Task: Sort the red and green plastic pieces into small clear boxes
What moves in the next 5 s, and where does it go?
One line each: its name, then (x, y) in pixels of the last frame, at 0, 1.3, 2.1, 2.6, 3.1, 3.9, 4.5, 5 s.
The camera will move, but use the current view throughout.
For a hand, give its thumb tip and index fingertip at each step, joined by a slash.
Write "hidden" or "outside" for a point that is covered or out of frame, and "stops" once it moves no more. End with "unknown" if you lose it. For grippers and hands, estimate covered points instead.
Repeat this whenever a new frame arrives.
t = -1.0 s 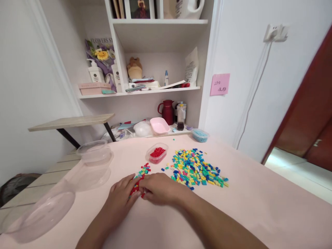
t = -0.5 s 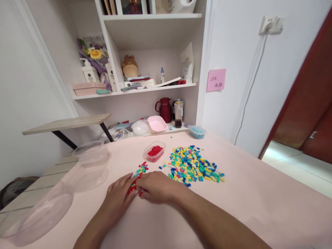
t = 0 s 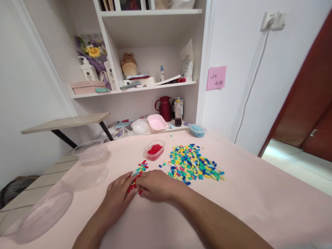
right hand: (141, 195)/(142, 192) (152, 181)/(150, 180) (161, 145)/(158, 142) (149, 162)/(144, 163) (146, 173)/(140, 177) (145, 173)/(140, 177) stops

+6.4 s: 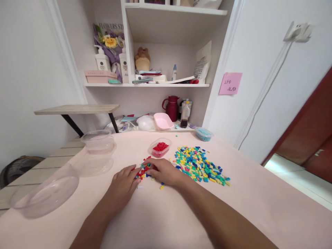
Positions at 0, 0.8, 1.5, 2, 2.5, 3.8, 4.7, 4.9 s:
left hand: (138, 179)/(141, 170) (138, 179)/(141, 170) (138, 179)/(141, 171) (138, 180)/(141, 170) (139, 179)/(141, 170) (139, 180)/(142, 170) (136, 171)/(140, 164) (135, 167)/(139, 162)
right hand: (148, 173)/(143, 165) (148, 175)/(142, 166) (147, 176)/(142, 166) (147, 176)/(142, 166) (147, 177)/(142, 165) (147, 178)/(142, 166) (150, 159)/(146, 162) (156, 154)/(151, 155)

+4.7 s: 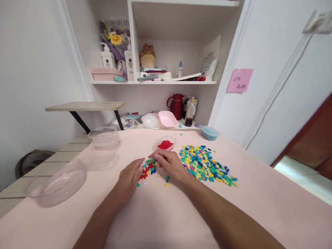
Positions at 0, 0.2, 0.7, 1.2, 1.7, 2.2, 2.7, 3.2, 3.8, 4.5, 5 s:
left hand: (141, 168)/(145, 161) (140, 164)/(144, 159) (139, 165)/(142, 160) (137, 168)/(141, 163) (136, 164)/(139, 159) (136, 155)/(140, 154) (137, 152)/(141, 153) stops
right hand: (155, 156)/(150, 159) (161, 151)/(156, 153) (157, 164)/(149, 164) (157, 168)/(152, 166) (160, 163)/(159, 162) (161, 153)/(161, 153) (161, 137)/(161, 140) (166, 139)/(164, 138) (157, 153)/(156, 155) (159, 158)/(156, 157) (158, 154)/(158, 156)

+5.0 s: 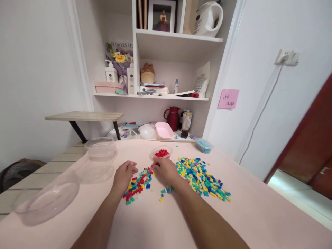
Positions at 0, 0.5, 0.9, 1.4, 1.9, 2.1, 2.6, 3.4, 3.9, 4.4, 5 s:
small clear box of red pieces: (161, 154) (161, 154) (161, 154) (161, 154) (161, 154) (160, 156) (159, 156) (156, 158) stops
left hand: (133, 164)/(137, 166) (140, 167)/(141, 168) (140, 166)/(141, 170) (135, 159)/(137, 164) (132, 158)/(135, 164) stops
right hand: (155, 167)/(154, 168) (142, 173)/(139, 173) (140, 174)/(138, 175) (154, 156)/(151, 157) (166, 151)/(165, 149) (163, 154)/(161, 152) (159, 154)/(159, 161) (156, 153)/(157, 164) (152, 167)/(150, 160) (153, 165)/(153, 167) (153, 167)/(152, 169)

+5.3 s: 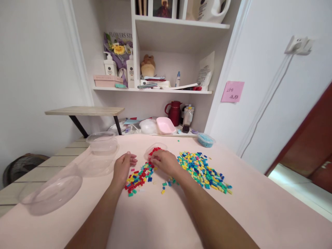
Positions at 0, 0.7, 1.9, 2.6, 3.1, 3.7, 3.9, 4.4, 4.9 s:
right hand: (153, 160)/(153, 163) (157, 156)/(155, 157) (155, 155)/(154, 161) (157, 157)/(155, 162) (155, 157)/(154, 145) (154, 158)/(153, 162) (156, 158)/(153, 161) (166, 161)/(158, 163) (162, 159)/(154, 159)

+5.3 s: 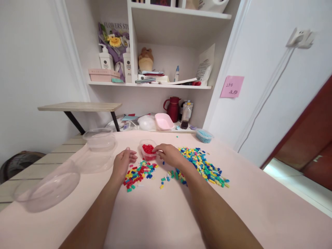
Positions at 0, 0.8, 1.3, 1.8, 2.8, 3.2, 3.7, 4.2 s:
left hand: (131, 147)/(135, 154) (131, 147)/(135, 154) (133, 149)/(137, 155) (140, 156)/(144, 159) (144, 164)/(150, 163) (145, 163)/(150, 163) stops
right hand: (159, 154)/(152, 153) (163, 144)/(157, 144) (157, 160)/(153, 155) (164, 148)/(159, 141) (157, 166)/(150, 163) (156, 168)/(149, 165) (154, 168)/(149, 164) (153, 168)/(149, 163)

